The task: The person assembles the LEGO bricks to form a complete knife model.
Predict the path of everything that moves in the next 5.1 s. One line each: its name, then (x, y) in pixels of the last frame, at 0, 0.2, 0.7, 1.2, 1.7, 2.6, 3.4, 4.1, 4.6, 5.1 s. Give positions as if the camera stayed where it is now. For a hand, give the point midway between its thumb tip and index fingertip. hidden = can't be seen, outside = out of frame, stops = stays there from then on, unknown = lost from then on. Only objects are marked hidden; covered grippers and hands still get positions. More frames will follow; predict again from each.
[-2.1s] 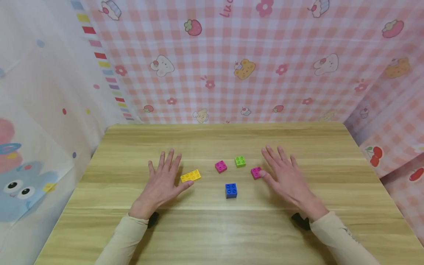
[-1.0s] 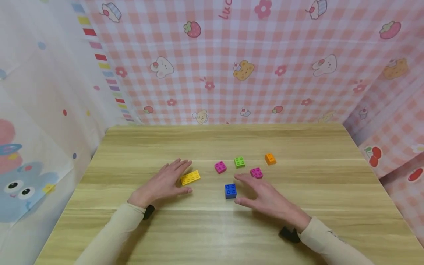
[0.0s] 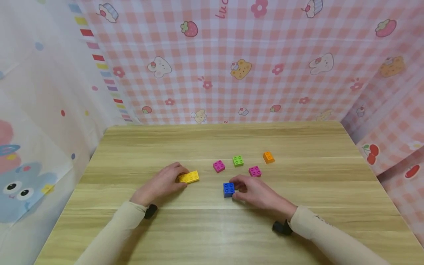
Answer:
long yellow brick: (189, 177) (193, 177) (208, 180) (220, 183) (225, 187) stops
left hand: (188, 177) (192, 177) (206, 180) (218, 184) (223, 187) (223, 188) (222, 188) stops
right hand: (229, 186) (227, 188) (227, 187) (230, 183) (229, 184) (228, 185) (228, 187) (237, 175) (247, 169) (249, 170)

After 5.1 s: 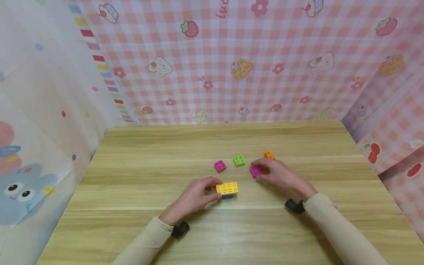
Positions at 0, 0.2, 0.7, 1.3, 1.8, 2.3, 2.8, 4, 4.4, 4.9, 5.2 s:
magenta square brick: (256, 172) (256, 172) (253, 172) (248, 174) (240, 178) (231, 183) (228, 186) (228, 187) (225, 189) stops
right hand: (250, 170) (252, 170) (249, 170) (244, 172) (236, 176) (228, 181) (226, 183) (223, 185) (225, 181) (224, 165) (220, 162)

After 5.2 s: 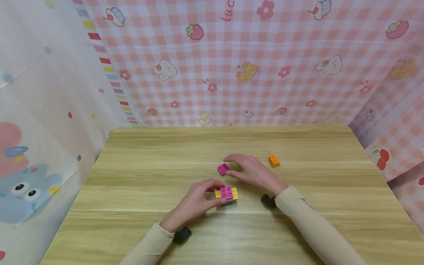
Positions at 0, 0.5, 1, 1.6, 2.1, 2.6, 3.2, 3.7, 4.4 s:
magenta square brick: (223, 169) (223, 169) (224, 169) (230, 169) (232, 172) (232, 179) (229, 189) (227, 191) (226, 191)
right hand: (223, 165) (219, 167) (221, 168) (226, 167) (228, 171) (228, 178) (225, 186) (223, 190) (222, 190)

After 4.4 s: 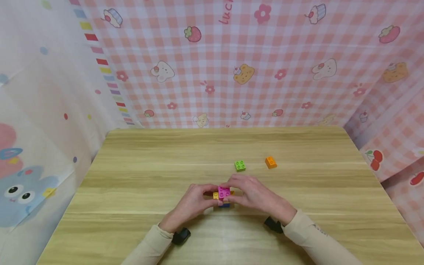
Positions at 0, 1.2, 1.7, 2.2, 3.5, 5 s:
lime green square brick: (240, 166) (240, 166) (240, 166) (239, 166) (239, 170) (227, 188)
right hand: (220, 191) (235, 165) (235, 160) (236, 162) (237, 166) (226, 183)

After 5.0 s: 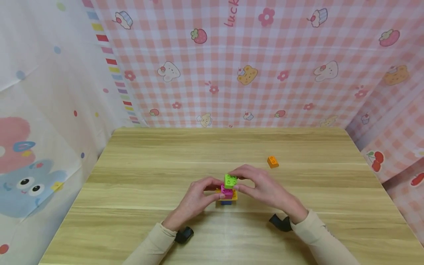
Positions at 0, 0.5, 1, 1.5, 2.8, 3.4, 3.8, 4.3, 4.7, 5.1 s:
right hand: (229, 180) (226, 184) (225, 186) (225, 186) (227, 182) (255, 164) (264, 158) (267, 158) stops

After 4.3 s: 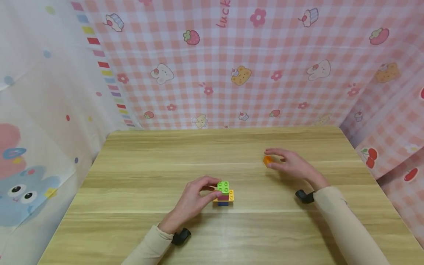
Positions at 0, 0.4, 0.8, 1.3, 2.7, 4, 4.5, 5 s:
orange brick: (268, 160) (268, 161) (267, 163) (266, 164) (249, 171) (232, 178) (227, 181) (224, 184)
right hand: (263, 157) (264, 158) (264, 158) (262, 160) (247, 168) (229, 177) (223, 180) (220, 182)

